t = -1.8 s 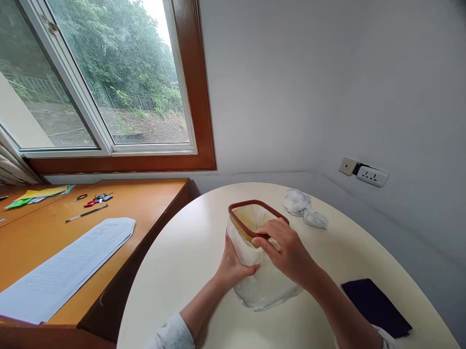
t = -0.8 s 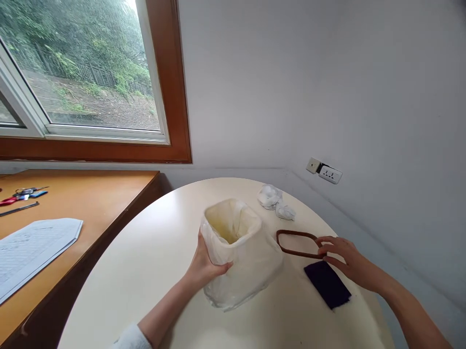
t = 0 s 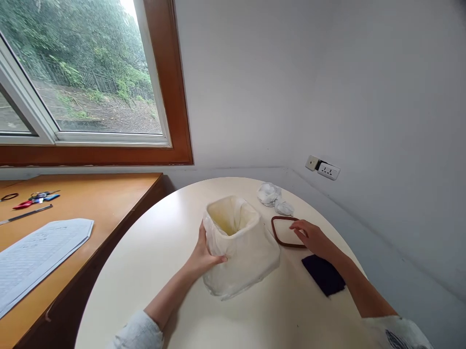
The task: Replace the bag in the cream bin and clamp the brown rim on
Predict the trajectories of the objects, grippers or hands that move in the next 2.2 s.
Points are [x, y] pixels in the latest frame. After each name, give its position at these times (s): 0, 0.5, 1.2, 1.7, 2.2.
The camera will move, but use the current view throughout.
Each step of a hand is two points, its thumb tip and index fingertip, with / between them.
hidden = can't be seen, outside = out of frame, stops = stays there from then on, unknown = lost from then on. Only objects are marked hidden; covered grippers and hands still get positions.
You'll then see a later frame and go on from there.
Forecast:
empty white plastic bag: [240, 248] [236, 250] [234, 224] [235, 217] [231, 221]
left hand: [227, 255]/[207, 215] [204, 241]/[200, 238] [189, 209]/[185, 216] [171, 204]/[161, 205] [165, 217]/[159, 213]
right hand: [296, 229]/[290, 230] [263, 234]/[267, 236] [273, 198]/[272, 198] [299, 194]/[301, 191] [302, 199]/[298, 197]

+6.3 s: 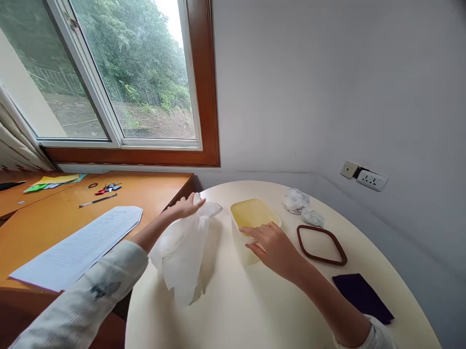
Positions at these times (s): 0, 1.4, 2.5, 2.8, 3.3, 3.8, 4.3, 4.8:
empty white plastic bag: [183, 248] [187, 247] [184, 235] stops
white plastic bag with crumpled paper: [301, 206] [301, 206] [298, 201] [307, 193] [318, 207] [301, 242] [289, 251] [283, 254]
small cream bin: [254, 229] [258, 219] [256, 208] stops
left hand: [205, 199]/[193, 194] [214, 219]/[211, 206] [248, 246]/[239, 217] [250, 243]/[240, 215] [250, 230]/[238, 202] [287, 218]/[284, 218] [284, 231]/[279, 233] [279, 220]/[269, 222]
right hand: [250, 242]/[241, 232] [246, 233]/[243, 214] [305, 197]/[304, 193] [319, 182]/[318, 178] [327, 190]/[326, 187] [305, 222]/[303, 221] [302, 225]/[284, 225] [283, 234]/[287, 231]

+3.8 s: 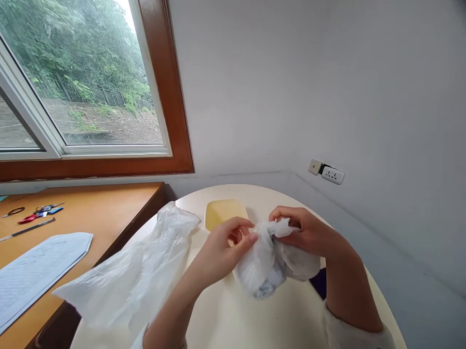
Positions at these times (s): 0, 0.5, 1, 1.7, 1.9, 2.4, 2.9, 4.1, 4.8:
white plastic bag with crumpled paper: [272, 258] [259, 272] [253, 277] [264, 285] [264, 283] [253, 285] [249, 266] [235, 260] [235, 268]
left hand: [256, 233]/[254, 231] [253, 249]/[250, 249] [247, 237]/[238, 240] [250, 247]/[247, 254] [249, 256]/[247, 259] [243, 253]/[246, 251] [239, 237]/[239, 235] [229, 228]/[228, 235] [237, 238]/[219, 243]
right hand: [275, 234]/[274, 232] [271, 239]/[253, 240] [254, 250]/[258, 246] [252, 246]/[258, 244] [253, 249]/[257, 247] [252, 254]/[257, 251] [250, 240]/[254, 238] [249, 244]/[251, 239] [247, 239]/[255, 239]

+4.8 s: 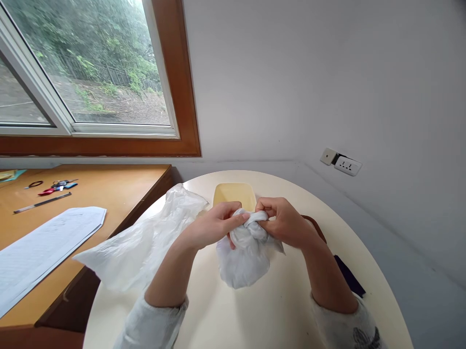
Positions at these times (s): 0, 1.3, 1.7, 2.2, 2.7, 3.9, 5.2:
white plastic bag with crumpled paper: [246, 248] [244, 252] [238, 243] [258, 241] [264, 246] [292, 203] [229, 185]
left hand: [249, 220]/[231, 223] [250, 217]/[242, 223] [237, 209]/[232, 213] [245, 223]/[249, 212] [241, 219]/[241, 228] [206, 183]/[208, 172] [222, 194]/[209, 174]
right hand: [259, 221]/[267, 222] [258, 225]/[273, 226] [259, 239]/[262, 232] [268, 215]/[277, 214] [276, 225]/[266, 218] [329, 187]/[324, 201] [236, 179]/[228, 182]

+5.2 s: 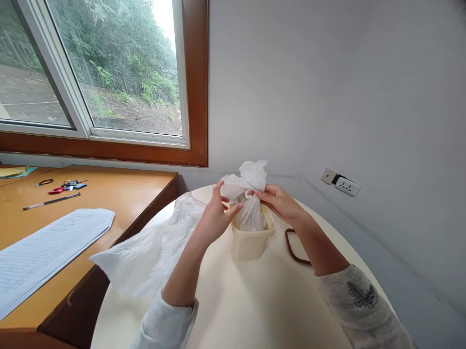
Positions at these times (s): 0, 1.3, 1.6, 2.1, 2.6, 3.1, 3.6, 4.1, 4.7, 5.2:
white plastic bag with crumpled paper: [248, 197] [241, 195] [236, 205] [241, 230] [242, 255] [245, 260] [267, 248] [286, 236] [289, 247] [286, 240]
left hand: [242, 204]/[228, 185] [170, 191]/[166, 189] [175, 191]/[173, 197] [198, 218]/[207, 218] [254, 287]/[264, 290] [261, 223]/[251, 229] [241, 219]/[236, 221] [212, 198]/[209, 203] [279, 238]/[289, 241] [247, 228]/[243, 213]
right hand: [256, 192]/[247, 194] [292, 191]/[289, 188] [298, 204]/[296, 200] [318, 183]/[316, 186] [250, 251]/[240, 223] [265, 219]/[258, 227] [323, 207]/[312, 212] [366, 215]/[373, 227] [338, 201]/[337, 211] [370, 216]/[373, 232]

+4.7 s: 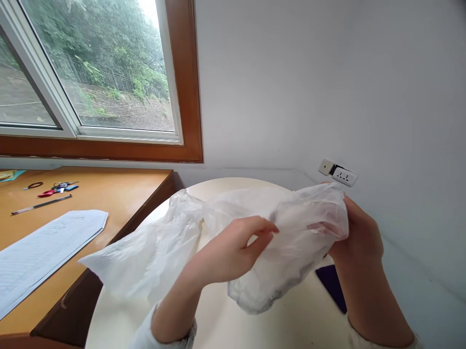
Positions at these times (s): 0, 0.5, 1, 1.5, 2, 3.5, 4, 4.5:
white plastic bag with crumpled paper: [280, 242] [278, 235] [265, 226] [256, 227] [249, 228] [246, 236] stops
small cream bin: [243, 227] [243, 227] [243, 227] [243, 227] [243, 227] [249, 234] stops
left hand: [269, 234]/[280, 236] [239, 224]/[235, 209] [230, 236]/[234, 218] [232, 243]/[236, 204] [233, 244]/[237, 201] unknown
right hand: [331, 192]/[330, 203] [365, 206]/[368, 223] [341, 202]/[343, 210] [314, 210]/[312, 213] [274, 209]/[276, 189] [260, 215]/[262, 217] unknown

